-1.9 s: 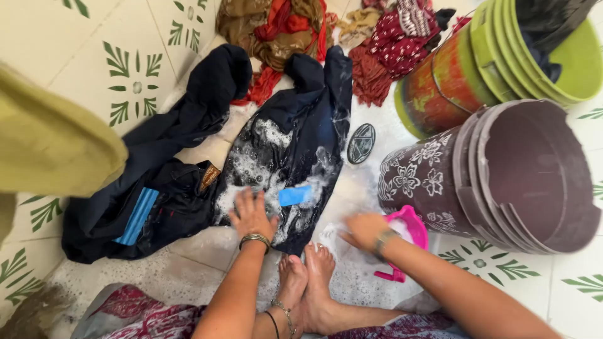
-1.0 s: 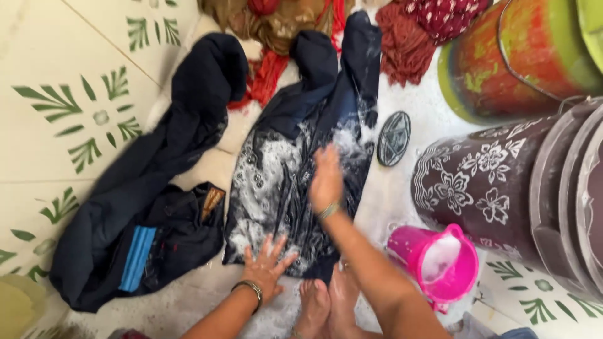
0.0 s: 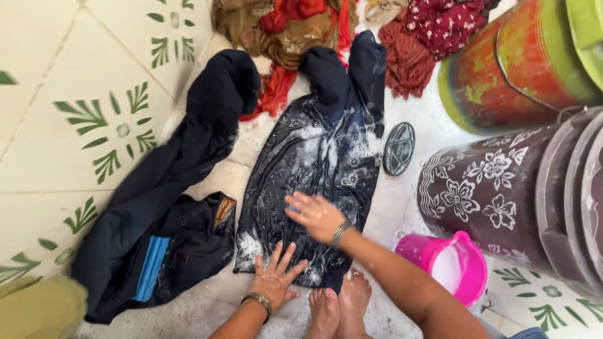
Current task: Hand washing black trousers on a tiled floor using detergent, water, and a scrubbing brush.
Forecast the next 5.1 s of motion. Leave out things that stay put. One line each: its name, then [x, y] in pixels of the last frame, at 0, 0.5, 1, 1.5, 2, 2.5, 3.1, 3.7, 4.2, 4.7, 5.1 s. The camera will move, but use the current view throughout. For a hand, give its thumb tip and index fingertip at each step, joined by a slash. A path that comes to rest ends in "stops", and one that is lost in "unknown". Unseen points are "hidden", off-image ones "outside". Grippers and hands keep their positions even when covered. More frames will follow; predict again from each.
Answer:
black trousers with red lettering: [311, 179] [309, 172] [294, 222] [305, 214] [289, 241] [288, 263] [289, 252] [283, 259] [315, 243] [342, 136] [310, 152]
blue detergent bar: [299, 208] [317, 174] [304, 146] [364, 145] [294, 216] [265, 217] [285, 162] [331, 185] [446, 134] [344, 187] [304, 208]
left hand: [297, 300]/[306, 263] [306, 243]/[300, 234] [287, 313]/[284, 296] [291, 309]/[290, 285] [290, 271]/[295, 258] [288, 313]/[282, 299] [288, 314]/[284, 301] [280, 220]/[287, 159] [347, 107]/[325, 84] [276, 208]/[283, 173] [277, 239]/[270, 212]
right hand: [313, 212]/[288, 199] [309, 187]/[306, 177] [302, 158]/[295, 137] [356, 160]/[352, 135] [301, 221]/[286, 203] [273, 232]/[252, 224] [287, 172]/[281, 153] [331, 207]/[318, 182] [446, 130]/[458, 119] [324, 214]/[326, 202] [300, 213]/[297, 208]

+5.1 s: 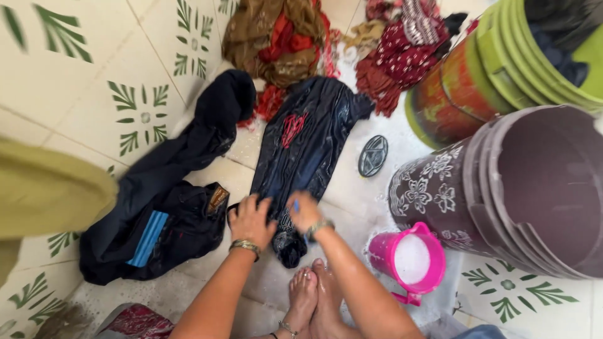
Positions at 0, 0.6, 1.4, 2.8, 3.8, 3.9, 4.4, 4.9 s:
black trousers with red lettering: [301, 155] [306, 162] [302, 161] [291, 203] [292, 207] [292, 205] [292, 215] [308, 192]
blue detergent bar: [296, 205] [279, 196] [329, 141] [357, 146] [326, 158] [331, 161] [287, 171] [266, 197]
left hand: [273, 226]/[267, 203] [290, 267]/[294, 235] [304, 208]/[289, 181] [259, 153]/[244, 157] [285, 275]/[287, 227] [286, 276]/[288, 228] [285, 275]/[285, 226] [291, 269]/[290, 227]
right hand: [292, 208]/[290, 205] [283, 205]/[278, 185] [326, 153]/[320, 134] [349, 147]/[359, 135] [317, 172]/[311, 160] [321, 163]/[319, 152] [284, 181]/[281, 162] [261, 191]/[257, 175]

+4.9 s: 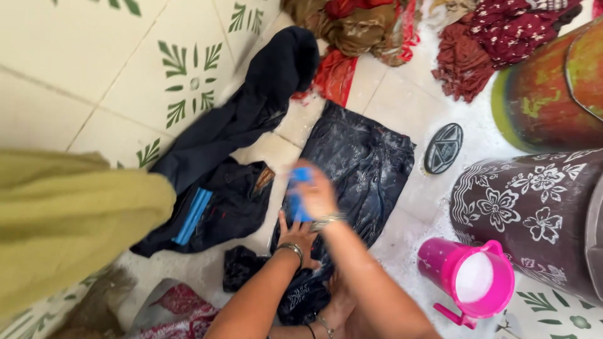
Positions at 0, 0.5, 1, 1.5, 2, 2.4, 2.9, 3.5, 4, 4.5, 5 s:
black trousers with red lettering: [344, 188] [333, 188] [347, 162] [339, 171] [337, 178] [335, 170] [339, 168] [329, 174] stops
blue detergent bar: [301, 193] [238, 206] stops
dark oval scrubbing brush: [443, 148] [430, 151] [381, 155] [346, 182] [351, 134] [311, 155] [391, 150] [340, 161] [305, 190] [291, 211] [328, 205]
left hand: [315, 270]/[319, 224] [349, 220]/[343, 189] [329, 233]/[332, 197] [307, 292]/[321, 269] [308, 296]/[323, 270] [310, 289]/[324, 263] stops
right hand: [296, 185]/[293, 165] [410, 146]/[436, 135] [355, 170]/[350, 154] [329, 196]/[327, 173] [341, 147]/[333, 132] [305, 168]/[296, 152] [385, 167]/[376, 147] [327, 180]/[320, 166] [296, 212]/[287, 193] [288, 220]/[271, 207] [332, 215]/[311, 196]

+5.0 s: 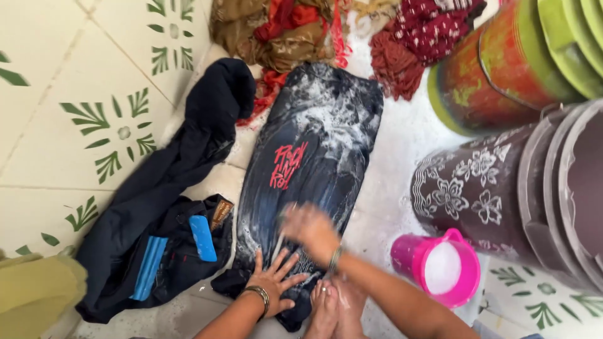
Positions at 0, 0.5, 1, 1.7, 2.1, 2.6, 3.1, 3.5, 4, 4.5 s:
black trousers with red lettering: [303, 184] [310, 174] [296, 215] [298, 214] [298, 215] [295, 211] [297, 216] [302, 213] [299, 216] [300, 219]
dark oval scrubbing brush: [297, 222] [359, 156] [324, 179] [271, 223] [263, 207] [282, 219] [328, 195] [300, 206] [298, 157] [297, 141]
left hand: [293, 307]/[305, 277] [319, 219]/[307, 189] [290, 267]/[293, 256] [290, 301]/[288, 248] [291, 299]/[291, 247] [294, 296]/[295, 240] stops
right hand: [308, 227]/[283, 213] [351, 175]/[346, 144] [308, 203]/[294, 197] [276, 219]/[266, 200] [262, 221]/[249, 205] [287, 224]/[266, 217] [332, 205]/[319, 192] [308, 218]/[285, 213] [302, 174]/[284, 166] [290, 157]/[278, 140]

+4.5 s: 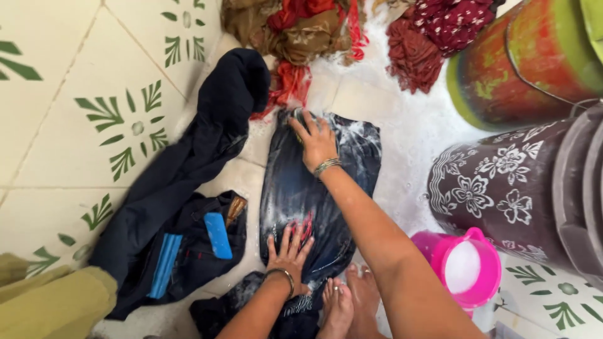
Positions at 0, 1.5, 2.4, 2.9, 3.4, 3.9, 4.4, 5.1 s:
black trousers with red lettering: [311, 212] [314, 198] [311, 201] [309, 201] [315, 196] [313, 197] [366, 170] [319, 152]
dark oval scrubbing brush: [309, 130] [322, 207] [306, 175] [305, 113] [382, 138] [424, 166] stops
left hand: [308, 292]/[308, 233] [308, 292]/[307, 232] [305, 292]/[304, 232] [306, 289]/[308, 228] [307, 290]/[310, 230] [316, 166]/[311, 111] [387, 83]/[387, 43] [260, 225]/[262, 219]
right hand: [301, 147]/[288, 128] [325, 215]/[304, 206] [302, 183]/[288, 165] [308, 131]/[288, 109] [376, 158]/[366, 131] [342, 158]/[369, 127] [442, 97]/[480, 69] [326, 247]/[329, 234]

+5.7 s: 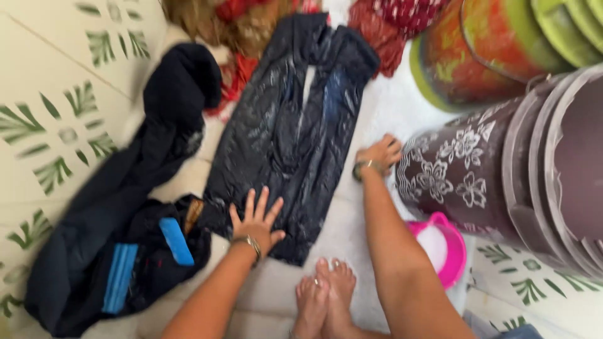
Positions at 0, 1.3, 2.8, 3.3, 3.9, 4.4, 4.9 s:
black trousers with red lettering: [287, 151] [286, 167] [286, 185] [274, 211] [281, 219] [282, 222] [297, 188]
dark oval scrubbing brush: [379, 156] [251, 135] [288, 193] [251, 239] [264, 115] [325, 119] [363, 153]
left hand: [283, 234]/[281, 198] [263, 298]/[279, 257] [276, 227]/[275, 219] [265, 313]/[267, 290] [280, 307]/[276, 294] [283, 303]/[277, 290] [321, 121]/[312, 90]
right hand: [364, 150]/[382, 135] [259, 150]/[238, 130] [284, 213]/[272, 199] [268, 238]/[248, 229] [263, 152]/[247, 131] [324, 133]/[309, 116] [320, 163]/[322, 139]

